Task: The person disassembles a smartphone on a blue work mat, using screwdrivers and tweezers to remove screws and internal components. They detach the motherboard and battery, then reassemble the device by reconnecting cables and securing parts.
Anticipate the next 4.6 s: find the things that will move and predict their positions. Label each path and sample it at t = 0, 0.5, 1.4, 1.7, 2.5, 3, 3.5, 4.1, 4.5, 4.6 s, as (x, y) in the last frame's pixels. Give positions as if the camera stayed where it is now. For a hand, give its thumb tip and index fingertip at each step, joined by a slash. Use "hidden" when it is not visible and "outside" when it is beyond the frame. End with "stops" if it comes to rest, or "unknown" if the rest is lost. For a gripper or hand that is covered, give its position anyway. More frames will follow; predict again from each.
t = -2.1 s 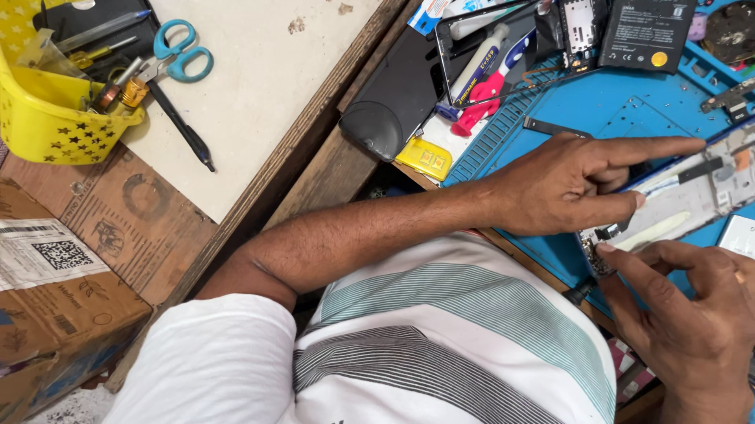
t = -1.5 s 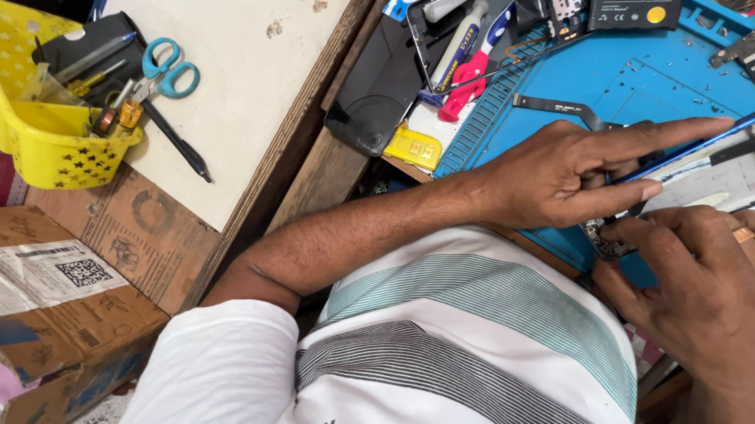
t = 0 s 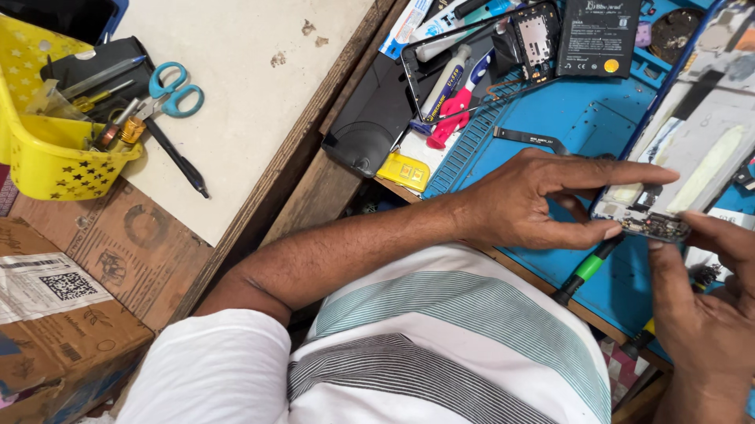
blue-edged smartphone frame: (690, 124) (695, 143) (681, 122) (636, 72) (607, 84) (608, 92) (610, 98) (656, 126) (648, 128) (645, 128)
green and black screwdriver: (589, 266) (589, 266) (589, 266) (589, 266) outside outside outside (734, 257) (713, 249) (711, 248)
tiny black phone component: hidden hidden hidden (656, 199) (719, 218) (719, 229) (655, 244) stops
left hand: (609, 235)/(652, 182) (606, 225)/(654, 182) (613, 223)/(634, 101) (586, 155)/(579, 59) (578, 171)/(581, 62) (578, 175)/(580, 63) (577, 178)/(580, 62) (603, 221)/(612, 94) (599, 232)/(608, 104) (608, 235)/(614, 97)
right hand: (660, 246)/(692, 230) (657, 250)/(695, 232) (655, 240)/(706, 215) (638, 258)/(648, 231) outside outside outside/(742, 239) outside/(738, 269) (719, 265)/(716, 260) (713, 263)/(707, 260)

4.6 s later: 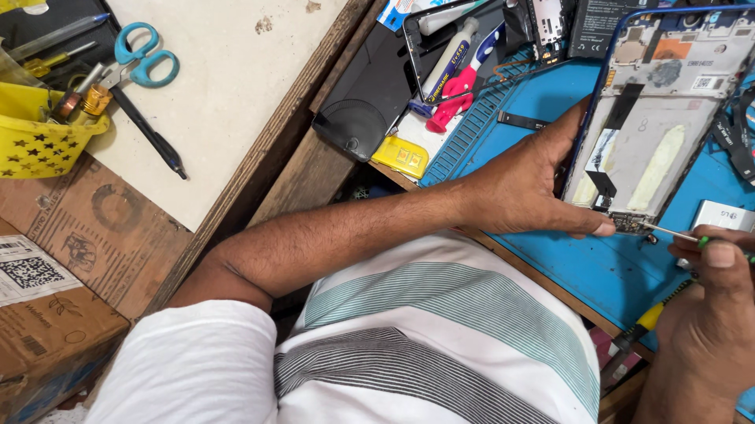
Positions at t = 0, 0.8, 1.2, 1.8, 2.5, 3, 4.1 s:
blue-edged smartphone frame: (656, 120) (659, 119) (655, 109) (668, 133) (665, 201) (665, 173) (653, 213)
green and black screwdriver: (734, 253) (717, 246) (728, 250) (723, 270) (698, 263) (724, 263) (680, 247)
left hand: (608, 230)/(625, 85) (606, 225)/(629, 87) (607, 228)/(616, 87) (599, 234)/(627, 108) (578, 260)/(644, 160) (589, 237)/(634, 145) (572, 254)/(647, 172)
right hand: (706, 260)/(699, 256) (702, 249)/(701, 257) (725, 273)/(714, 263) (719, 285)/(710, 277) (694, 244)/(674, 222) (733, 265)/(707, 269) (700, 229)/(670, 243)

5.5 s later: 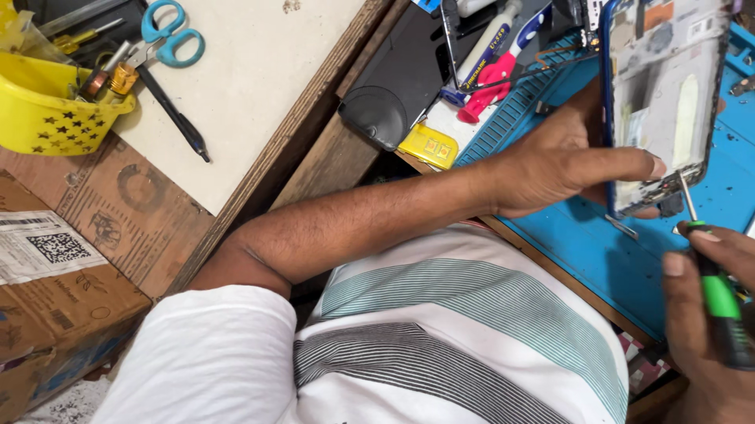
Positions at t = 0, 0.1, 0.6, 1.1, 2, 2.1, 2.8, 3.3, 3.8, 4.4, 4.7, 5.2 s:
blue-edged smartphone frame: (663, 94) (649, 102) (622, 86) (600, 102) (600, 128) (596, 126) (597, 129) (608, 157) (608, 154) (613, 163) (615, 186) (618, 185)
green and black screwdriver: (717, 292) (707, 290) (717, 312) (708, 303) (731, 288) (706, 293) (707, 363) (690, 308) (658, 295) (727, 292) (660, 288) (716, 285)
left hand: (640, 172)/(654, 77) (648, 171)/(673, 112) (673, 211)/(673, 75) (654, 229)/(642, 116) (650, 234)/(638, 134) (653, 235)/(642, 135) (643, 240)/(648, 126) (635, 273)/(661, 154) (648, 265)/(654, 158) (649, 269)/(665, 155) (652, 281)/(676, 161) (660, 275)/(674, 162)
right hand: (682, 279)/(706, 265) (671, 273)/(697, 256) (679, 278)/(693, 256) (677, 272)/(690, 257) (682, 255)/(693, 244) (672, 259)/(691, 245) (675, 311)/(694, 294) (664, 271)/(682, 260) (638, 250)/(658, 231) (684, 249)/(701, 236) (655, 246)/(664, 220) (689, 244)/(703, 233)

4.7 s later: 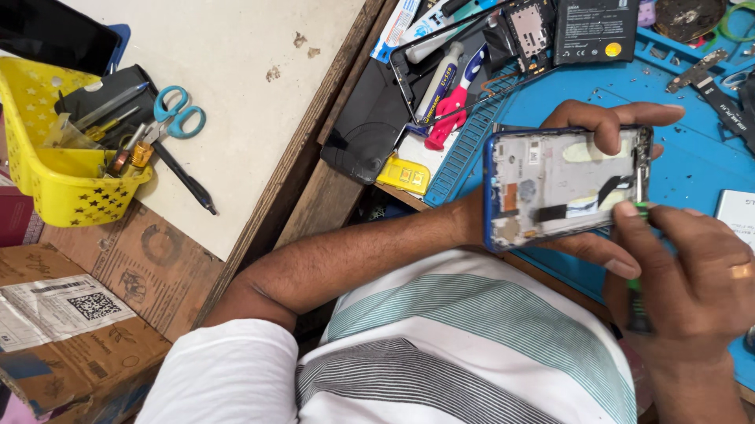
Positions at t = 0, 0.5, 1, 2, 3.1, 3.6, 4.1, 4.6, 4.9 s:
blue-edged smartphone frame: (567, 186) (570, 185) (587, 237) (600, 278) (609, 131) (562, 41) (570, 38) (568, 23) outside
green and black screwdriver: (637, 277) (686, 267) (720, 249) (652, 262) (716, 256) outside (591, 259) stops
left hand: (620, 270)/(614, 156) (626, 263)/(612, 157) (628, 275)/(638, 227) (591, 300)/(649, 250) (625, 216)/(630, 172) (552, 59)/(570, 76) (538, 15)/(625, 31) (534, 19)/(597, 26) outside
right hand: (630, 237)/(630, 211) (658, 231)/(668, 219) (656, 232)/(689, 214) (622, 235)/(658, 214) (656, 218)/(666, 217) (711, 242)/(734, 228) (633, 240)/(617, 211) (686, 181)/(686, 171) (571, 157)/(589, 146)

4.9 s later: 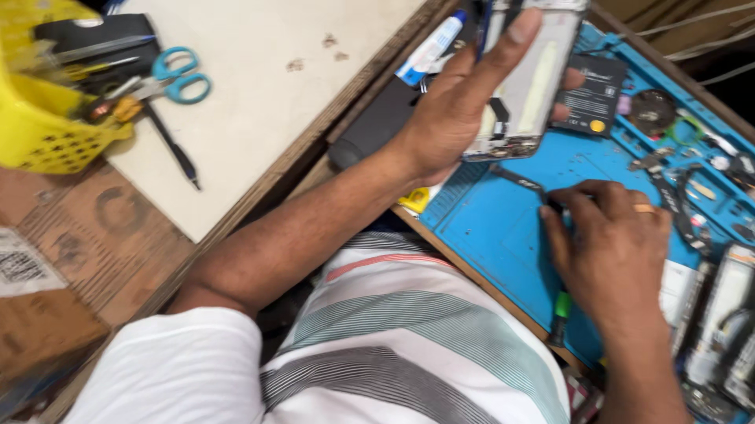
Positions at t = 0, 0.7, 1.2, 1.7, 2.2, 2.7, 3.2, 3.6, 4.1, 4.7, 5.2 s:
blue-edged smartphone frame: (526, 65) (516, 66) (478, 16) (445, 26) (561, 148) (556, 185) (557, 187) (560, 176) (572, 156) (583, 162) (589, 166)
black loudspeaker module: (588, 231) (588, 231) (588, 231) (588, 231) (593, 231) (646, 240) (642, 261) (628, 254) (629, 236) (572, 238) (580, 234)
left hand: (513, 34)/(564, 36) (503, 29)/(551, 5) outside outside/(441, 3) (564, 150)/(575, 102) (545, 186)/(558, 111) (553, 208)/(583, 171) (551, 196)/(574, 147) (532, 208)/(556, 108) (539, 224)/(560, 117) (547, 222)/(563, 116)
right hand: (544, 211)/(560, 204) (552, 202)/(569, 192) (582, 188)/(598, 188) (693, 209)/(690, 216) (594, 248)/(620, 236) (651, 258)/(680, 221) (650, 273)/(664, 268) (639, 265)/(650, 267) (639, 252)/(682, 215) (595, 261)/(613, 266) (599, 251)/(602, 264)

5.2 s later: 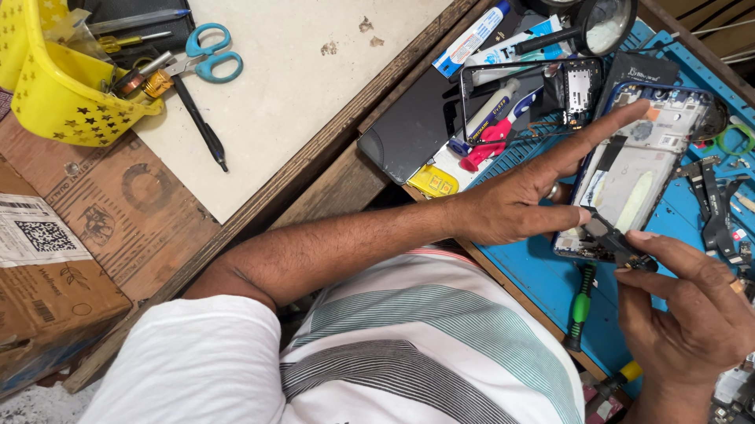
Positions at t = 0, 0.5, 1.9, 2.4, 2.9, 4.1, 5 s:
blue-edged smartphone frame: (631, 172) (633, 172) (627, 166) (625, 165) (629, 167) (643, 163) (667, 179)
black loudspeaker module: (616, 241) (617, 239) (598, 243) (597, 244) (597, 247) (612, 245) (617, 251)
left hand: (578, 227)/(609, 119) (580, 230)/(606, 127) (583, 204)/(581, 85) (584, 202)/(580, 82) (591, 203)/(584, 85) (583, 238)/(594, 85) (590, 249)/(600, 230)
right hand: (629, 260)/(632, 273) (632, 264)/(634, 272) (645, 252)/(641, 254) (648, 253)/(644, 261) (644, 254)/(644, 263) (644, 252)/(655, 234) (637, 266)/(644, 244)

